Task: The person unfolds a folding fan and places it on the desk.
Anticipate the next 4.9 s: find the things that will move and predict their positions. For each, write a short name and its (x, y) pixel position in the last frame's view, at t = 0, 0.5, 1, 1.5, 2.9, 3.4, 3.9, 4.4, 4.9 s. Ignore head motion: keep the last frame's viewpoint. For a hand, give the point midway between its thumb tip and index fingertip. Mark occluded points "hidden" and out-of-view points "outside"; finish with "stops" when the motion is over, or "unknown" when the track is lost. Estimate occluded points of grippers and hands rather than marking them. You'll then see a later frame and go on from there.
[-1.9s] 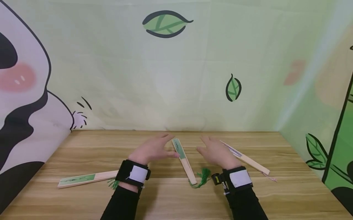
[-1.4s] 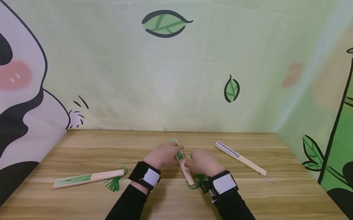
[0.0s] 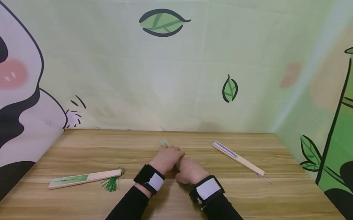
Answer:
pale green folding fan with tassel: (176, 161) (182, 151) (182, 137) (175, 129) (176, 123) (180, 122) (180, 121) (182, 119) (183, 118)
left hand: (177, 154) (179, 147) (169, 120) (170, 126) (173, 128) (177, 127) stops
right hand: (176, 165) (184, 160) (185, 145) (174, 137) (175, 128) (179, 126) (179, 125) (182, 124) (183, 123)

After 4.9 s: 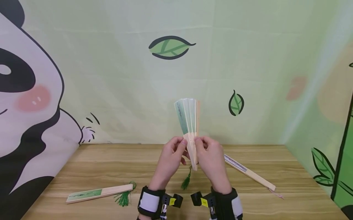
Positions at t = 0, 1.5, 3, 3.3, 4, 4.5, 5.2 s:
pale green folding fan with tassel: (191, 133) (193, 129) (194, 125) (194, 125) (195, 124) (194, 122) (194, 119)
left hand: (185, 139) (184, 137) (180, 135) (179, 135) (179, 137) (178, 136) (175, 136)
right hand: (191, 136) (197, 135) (203, 132) (203, 132) (207, 132) (207, 132) (210, 132)

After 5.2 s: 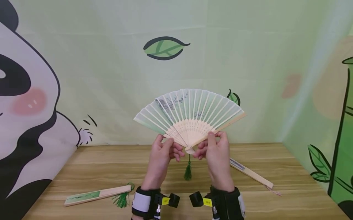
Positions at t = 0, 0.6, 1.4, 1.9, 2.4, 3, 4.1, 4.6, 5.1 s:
pale green folding fan with tassel: (190, 119) (189, 115) (188, 114) (188, 112) (188, 115) (189, 117) (133, 135) (120, 149) (121, 160)
left hand: (172, 136) (169, 136) (168, 133) (168, 134) (168, 134) (164, 134) (88, 150) (76, 164) (77, 173)
right hand: (206, 131) (207, 130) (205, 129) (208, 130) (208, 131) (206, 132) (150, 149) (137, 159) (136, 166)

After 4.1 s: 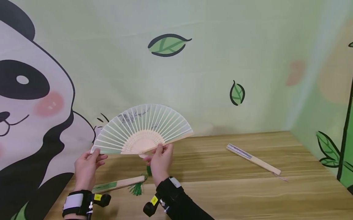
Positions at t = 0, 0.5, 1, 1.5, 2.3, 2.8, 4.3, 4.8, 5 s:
pale green folding fan with tassel: (143, 130) (130, 144) (132, 153) (133, 157) stops
bright green folding fan with tassel: (116, 185) (116, 185) (116, 185) (116, 185) (116, 185) (116, 185) (116, 189) (123, 182) (130, 173)
left hand: (103, 145) (94, 158) (95, 166) (95, 170) (94, 169) (93, 166) (119, 180) (122, 175) (130, 168)
right hand: (159, 142) (148, 152) (147, 159) (146, 161) (155, 160) (163, 154) (132, 181) (135, 177) (144, 172)

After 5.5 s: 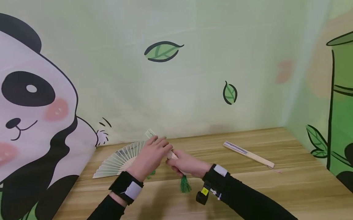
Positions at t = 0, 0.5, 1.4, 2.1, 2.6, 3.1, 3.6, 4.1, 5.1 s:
bright green folding fan with tassel: (166, 150) (184, 133) (192, 121) (187, 127) (188, 129) (188, 130) (189, 130) stops
left hand: (165, 148) (179, 132) (185, 128) (185, 130) (185, 131) (186, 132) (187, 133) (187, 133) (185, 131)
right hand: (165, 158) (178, 140) (190, 128) (185, 134) (187, 135) (187, 134) (188, 135) (188, 134) (191, 131)

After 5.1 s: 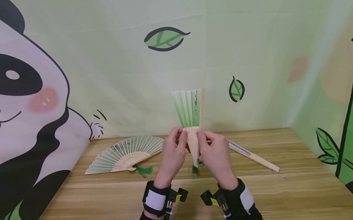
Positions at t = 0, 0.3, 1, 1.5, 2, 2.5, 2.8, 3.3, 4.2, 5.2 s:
bright green folding fan with tassel: (191, 126) (191, 125) (193, 120) (194, 117) (194, 115) (193, 113) (194, 111) (195, 110) (197, 106) (199, 103)
left hand: (186, 130) (184, 130) (182, 131) (178, 130) (176, 129) (173, 128) stops
right hand: (192, 132) (194, 131) (201, 127) (205, 127) (206, 127) (208, 127) (209, 126) (210, 125) (214, 125) (218, 127)

